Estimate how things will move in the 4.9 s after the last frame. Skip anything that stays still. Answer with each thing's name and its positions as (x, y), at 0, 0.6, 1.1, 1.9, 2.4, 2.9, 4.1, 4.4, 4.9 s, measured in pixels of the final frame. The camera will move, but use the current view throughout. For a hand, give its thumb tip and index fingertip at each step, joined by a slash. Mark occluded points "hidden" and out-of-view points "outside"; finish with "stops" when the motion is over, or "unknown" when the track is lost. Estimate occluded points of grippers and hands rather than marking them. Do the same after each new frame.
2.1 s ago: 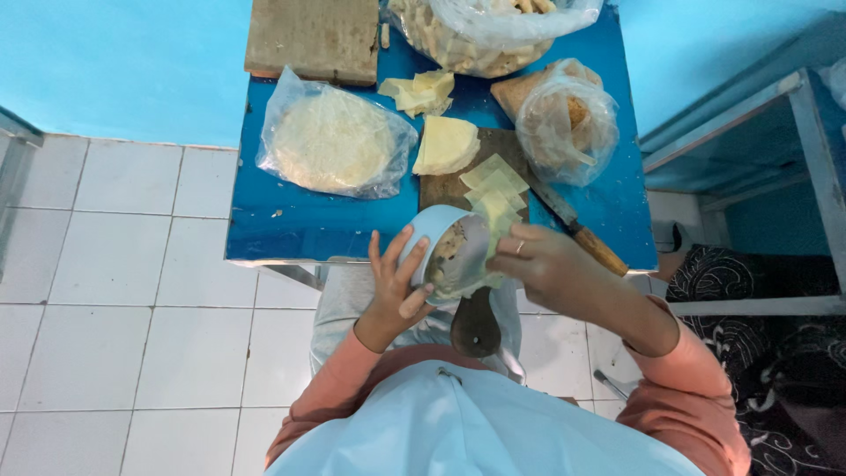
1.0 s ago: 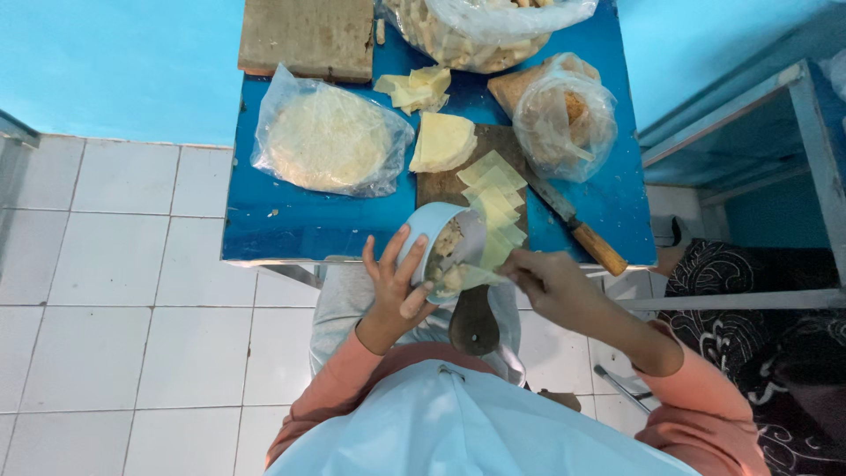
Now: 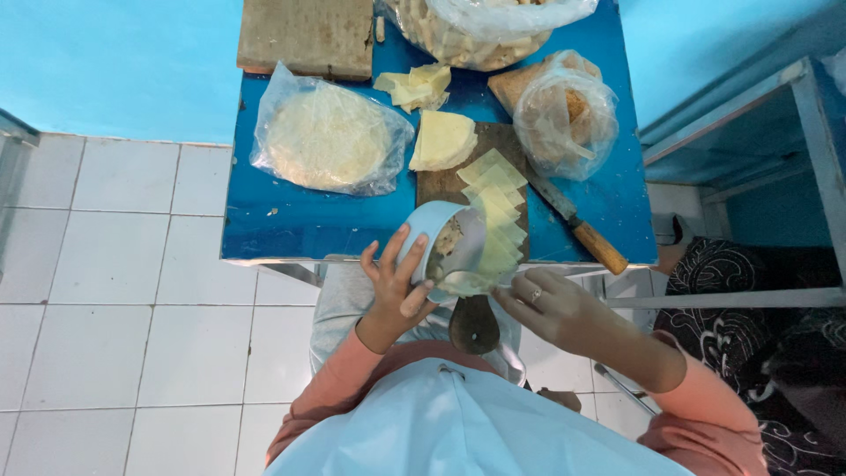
light blue bowl of paste: (443, 247) (445, 249) (445, 247) (442, 245) (442, 247) (441, 244) (424, 227) (423, 224) (431, 236)
white plastic spoon: (471, 284) (465, 284) (476, 258) (488, 281) (478, 278) (473, 266) (506, 257) (483, 271) (482, 262)
left hand: (443, 286)/(427, 287) (440, 287)/(431, 291) (448, 281)/(426, 282) (447, 280)/(421, 277) (443, 282)/(424, 279) (446, 279)/(420, 275) (451, 259)/(395, 245) (448, 259)/(402, 244) (442, 271)/(421, 269)
right hand: (524, 311)/(499, 287) (509, 298)/(480, 285) (528, 258)/(507, 243) (533, 308)/(518, 281) (524, 314)/(503, 290) (525, 284)/(506, 259) (555, 270)/(542, 259) (522, 274)/(510, 269) (527, 275)/(514, 264)

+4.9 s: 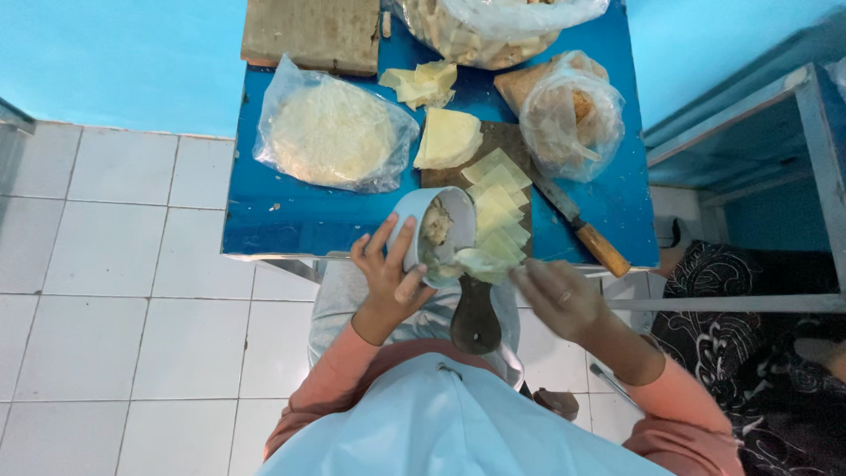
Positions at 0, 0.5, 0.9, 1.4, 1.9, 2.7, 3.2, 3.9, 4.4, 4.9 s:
light blue bowl of paste: (432, 234) (438, 239) (440, 240) (441, 241) (413, 209) (387, 177) (387, 177) (387, 177) (387, 177) (376, 149)
white plastic spoon: (484, 262) (489, 265) (477, 268) (466, 275) (495, 254) (506, 232) (504, 240) (535, 232) (412, 185) (409, 166)
left hand: (443, 269)/(422, 267) (438, 276)/(425, 282) (433, 277)/(425, 286) (433, 274)/(427, 285) (432, 250)/(379, 227) (426, 235)/(399, 197) (477, 315)/(469, 268) (478, 312)/(468, 266) (402, 225)/(353, 187) (391, 200)/(340, 131)
right hand: (528, 276)/(516, 265) (546, 273)/(525, 256) (525, 256)/(502, 251) (500, 272)/(488, 272) (525, 256)/(513, 255) (540, 248)/(532, 241) (543, 248)/(536, 241) (581, 249)/(569, 234) (446, 191)/(440, 180) (508, 218)/(512, 188)

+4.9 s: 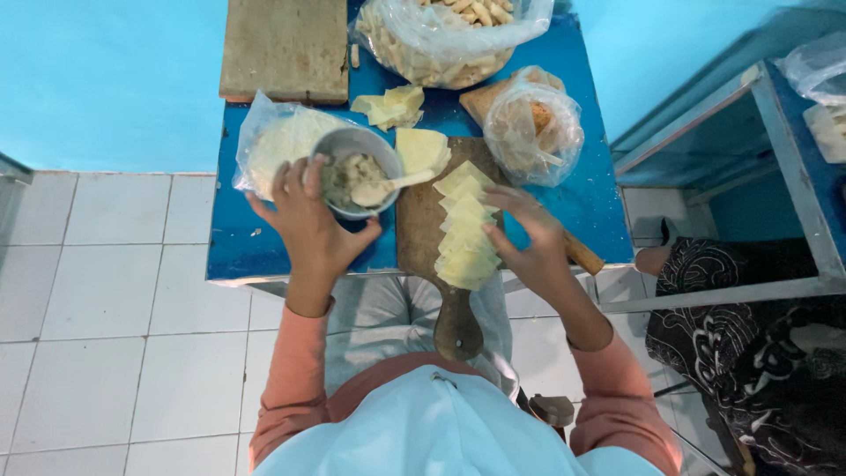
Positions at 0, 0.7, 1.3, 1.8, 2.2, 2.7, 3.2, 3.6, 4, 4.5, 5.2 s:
light blue bowl of paste: (356, 172) (315, 153) stops
white plastic spoon: (389, 186) (352, 158) stops
left hand: (374, 220)/(319, 158) (467, 311)/(464, 277) (466, 303)/(462, 281) (467, 303)/(464, 283) (466, 302)/(463, 283) (465, 304)/(464, 283) (465, 305)/(464, 284) (457, 301)/(459, 287) (451, 275)/(454, 243) (450, 269)/(453, 243) (449, 267)/(453, 243)
right hand: (486, 228)/(487, 199) (492, 260)/(467, 249) (501, 251)/(480, 247) (503, 250)/(479, 237) (495, 253)/(471, 239) (509, 254)/(485, 254) (512, 242)/(479, 242) (510, 244)/(480, 238) (498, 240)/(468, 221) (495, 237)/(474, 225) (505, 222)/(486, 207)

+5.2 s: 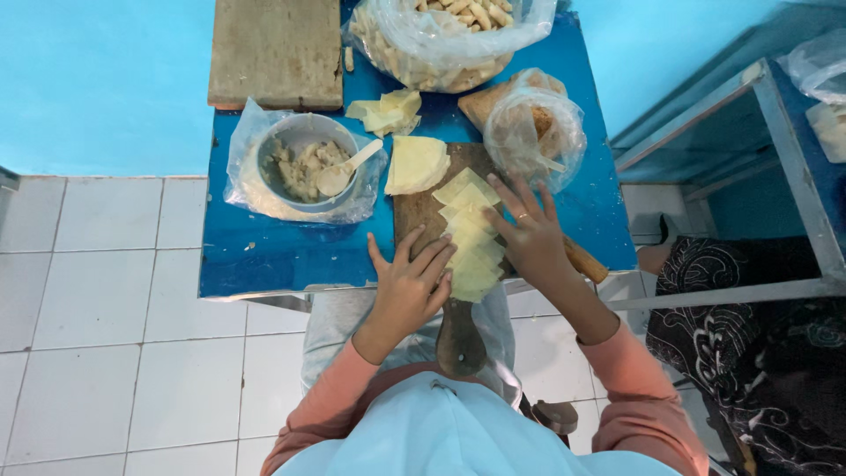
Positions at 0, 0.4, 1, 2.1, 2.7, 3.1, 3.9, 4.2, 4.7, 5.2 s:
left hand: (448, 274)/(452, 249) (447, 274)/(453, 250) (448, 274)/(454, 250) (447, 275)/(455, 249) (450, 272)/(448, 246) (456, 240)/(453, 212) stops
right hand: (504, 226)/(485, 211) (495, 234)/(471, 216) (493, 242)/(472, 227) (517, 224)/(480, 188) (508, 205)/(481, 184) (505, 206)/(483, 193) (501, 206)/(480, 192) (497, 192)/(472, 159) (501, 199)/(475, 169) (499, 196)/(473, 171)

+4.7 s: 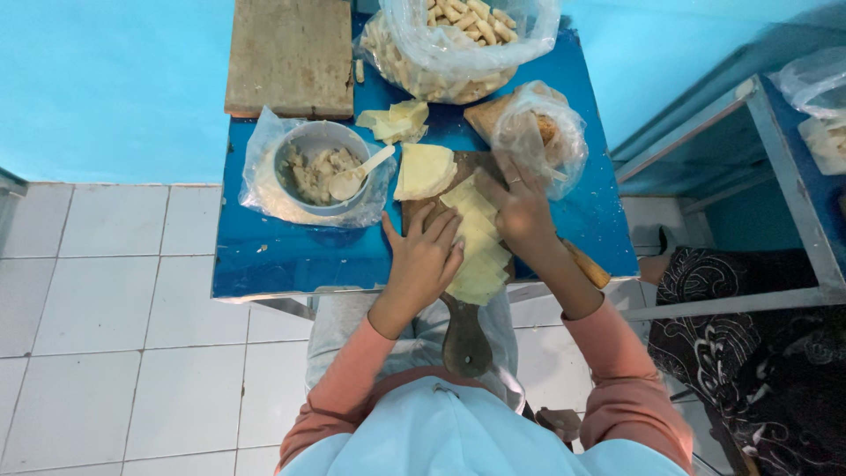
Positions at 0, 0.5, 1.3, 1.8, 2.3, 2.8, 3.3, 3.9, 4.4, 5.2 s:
clear plastic spoon: (553, 173) (553, 173) (553, 173) (553, 173) (550, 158) (547, 143) (547, 161) (560, 157) (575, 163) (494, 275)
left hand: (460, 246)/(458, 219) (459, 246)/(458, 219) (459, 248)/(459, 220) (457, 249)/(458, 233) (451, 247)/(449, 227) (452, 244)/(450, 229) (449, 258)/(443, 231) (439, 279)/(438, 257) (442, 293)/(438, 263) (448, 289)/(444, 283)
right hand: (505, 207)/(480, 178) (503, 204)/(478, 180) (502, 204)/(477, 180) (514, 232)/(491, 211) (548, 175)/(561, 146) (554, 140)/(562, 117) (584, 154)/(601, 128) (597, 152)/(613, 132) (615, 166)/(633, 147) (539, 276)/(550, 254)

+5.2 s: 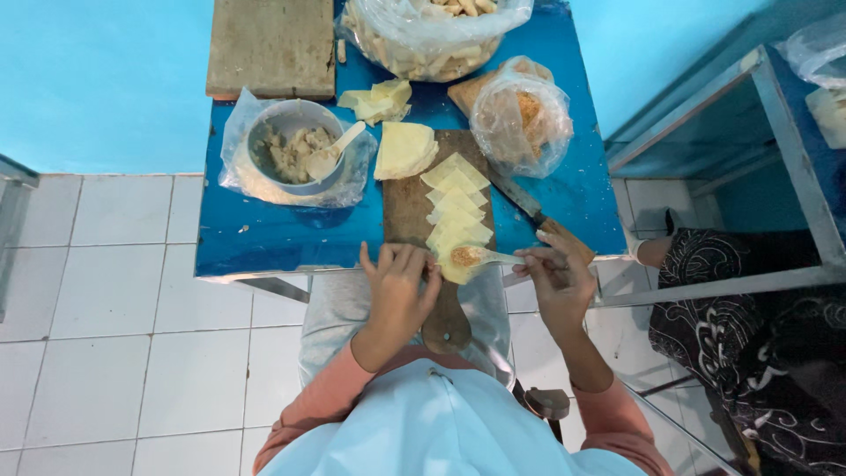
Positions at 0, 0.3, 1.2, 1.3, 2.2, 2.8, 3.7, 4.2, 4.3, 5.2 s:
clear plastic spoon: (484, 257) (476, 257) (477, 260) (478, 261) (568, 142) hidden hidden hidden hidden hidden
left hand: (436, 271)/(432, 264) (430, 274)/(431, 257) (437, 285)/(453, 265) (437, 286)/(455, 265) (435, 274)/(439, 254) (441, 275)/(446, 255) (445, 283)/(450, 272) (446, 284)/(454, 268) (446, 284)/(453, 271) (447, 272)/(451, 265)
right hand: (529, 258)/(540, 235) (521, 263)/(532, 243) (526, 268)/(536, 251) (526, 269)/(536, 252) (615, 157)/(632, 126) (471, 282)/(496, 246) (469, 280)/(505, 252) (461, 281)/(484, 257) (462, 287)/(483, 260) (466, 273)/(470, 244)

